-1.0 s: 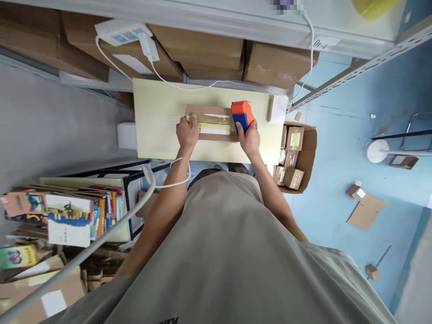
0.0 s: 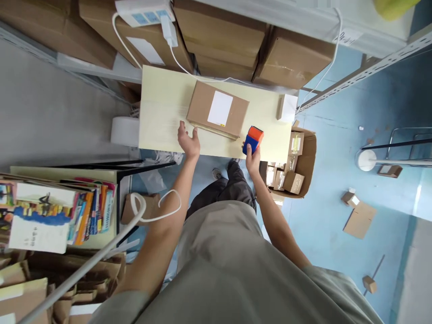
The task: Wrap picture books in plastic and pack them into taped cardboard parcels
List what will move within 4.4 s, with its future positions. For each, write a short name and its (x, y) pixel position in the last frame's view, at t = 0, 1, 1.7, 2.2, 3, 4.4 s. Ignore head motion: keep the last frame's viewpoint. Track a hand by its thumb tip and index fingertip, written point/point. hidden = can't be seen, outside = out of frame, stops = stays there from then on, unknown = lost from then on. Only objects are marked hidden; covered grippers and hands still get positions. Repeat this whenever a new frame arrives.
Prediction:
brown cardboard parcel: (217, 111) (217, 111) (217, 111) (217, 111) (221, 107) (221, 122)
orange and blue tape dispenser: (253, 140) (246, 166) (255, 163) (257, 147) (255, 153) (233, 146)
left hand: (199, 127)/(191, 120) (231, 163)/(229, 164) (223, 150)/(221, 150) (222, 135)/(222, 136) (237, 123)/(229, 125) (212, 122)/(208, 107)
right hand: (248, 145)/(247, 143) (243, 173)/(246, 167) (256, 169)/(261, 163) (256, 153)/(262, 146) (253, 159)/(256, 155) (240, 151)/(234, 149)

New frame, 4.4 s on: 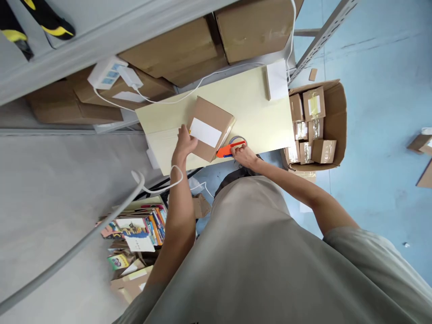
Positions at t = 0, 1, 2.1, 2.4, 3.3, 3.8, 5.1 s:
brown cardboard parcel: (210, 130) (211, 129) (205, 133) (200, 135) (205, 135) (207, 133) (217, 131)
orange and blue tape dispenser: (230, 148) (260, 130) (248, 144) (255, 126) outside stops
left hand: (200, 135)/(192, 122) (239, 129)/(222, 102) (234, 142)/(233, 121) (231, 134)/(223, 112) (212, 143)/(209, 127) (218, 152)/(221, 139) (201, 141)/(198, 136)
right hand: (237, 152)/(233, 150) (261, 139)/(265, 131) (247, 148)/(251, 148) (253, 133)/(262, 132) (205, 62)/(201, 24) (231, 166)/(228, 160) (237, 126)/(246, 135)

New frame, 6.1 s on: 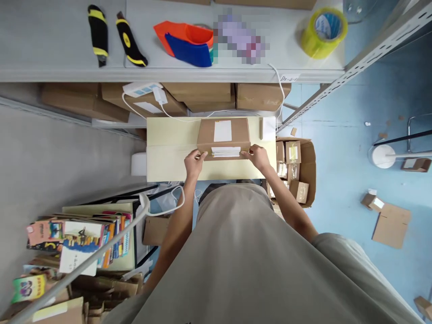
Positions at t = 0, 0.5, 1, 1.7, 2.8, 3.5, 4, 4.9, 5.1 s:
left hand: (205, 154)/(205, 156) (197, 153)/(196, 144) (250, 140)/(254, 131) (253, 141)/(255, 132) (261, 137)/(264, 127) (264, 131)/(263, 123) (270, 133)/(262, 121) (265, 134)/(266, 132) (254, 141)/(254, 141)
right hand: (243, 150)/(247, 155) (255, 147)/(254, 137) (258, 131)/(267, 117) (264, 123)/(263, 116) (275, 110)/(272, 111) (275, 103)/(273, 108) (276, 104)/(273, 108) (291, 124)/(285, 131) (286, 124)/(283, 136)

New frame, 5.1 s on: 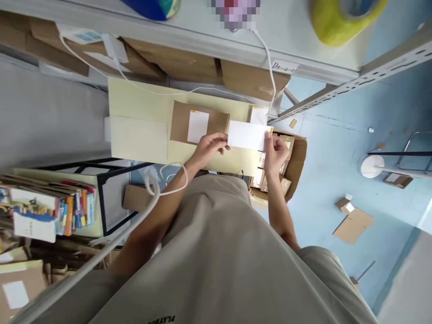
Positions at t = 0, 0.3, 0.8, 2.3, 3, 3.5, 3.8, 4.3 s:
white shipping label: (248, 136) (222, 142) (159, 146) (119, 142) (131, 137) (178, 139) (167, 159) (196, 139)
left hand: (228, 143)/(230, 142) (200, 157)/(201, 157) (135, 164)/(143, 164) (92, 110)/(91, 120) (106, 142)/(124, 144) (162, 142)/(163, 144) (163, 145)/(162, 138) (188, 143)/(187, 144)
right hand: (268, 131)/(264, 143) (237, 131)/(241, 144) (165, 139)/(181, 144) (101, 147)/(119, 154) (157, 139)/(168, 141) (189, 151)/(191, 155) (176, 175)/(176, 178) (193, 126)/(200, 125)

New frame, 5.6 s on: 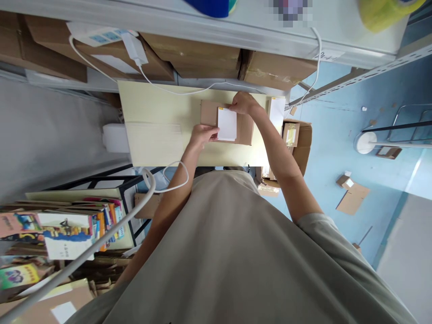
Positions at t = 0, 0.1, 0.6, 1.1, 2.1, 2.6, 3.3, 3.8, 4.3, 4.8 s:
right hand: (221, 109)/(231, 107) (222, 109)/(232, 108) (219, 110)/(232, 107) (218, 109)/(231, 105) (220, 105)/(230, 104) (221, 105)/(230, 106) (230, 113)/(238, 109) (222, 111)/(231, 105) (220, 110)/(228, 108) (222, 115)/(231, 112)

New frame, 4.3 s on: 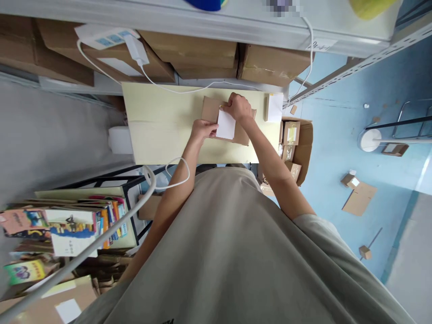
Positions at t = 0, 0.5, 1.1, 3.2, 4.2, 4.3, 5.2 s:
brown cardboard parcel: (227, 121) (228, 121) (228, 121) (227, 124) (248, 157) (269, 158) (311, 152)
white shipping label: (226, 124) (227, 123) (226, 123) (227, 124) (254, 143) (275, 146) hidden
left hand: (221, 127)/(216, 125) (222, 126)/(218, 126) (219, 125)/(218, 127) (205, 129)/(202, 121) (228, 149)/(223, 142) (249, 152)/(245, 143) (309, 149)/(315, 143)
right hand: (218, 107)/(226, 104) (221, 111)/(229, 109) (223, 118)/(228, 117) (239, 139)/(243, 141) (267, 171)/(263, 168) (285, 175)/(279, 173) (295, 160)/(314, 165)

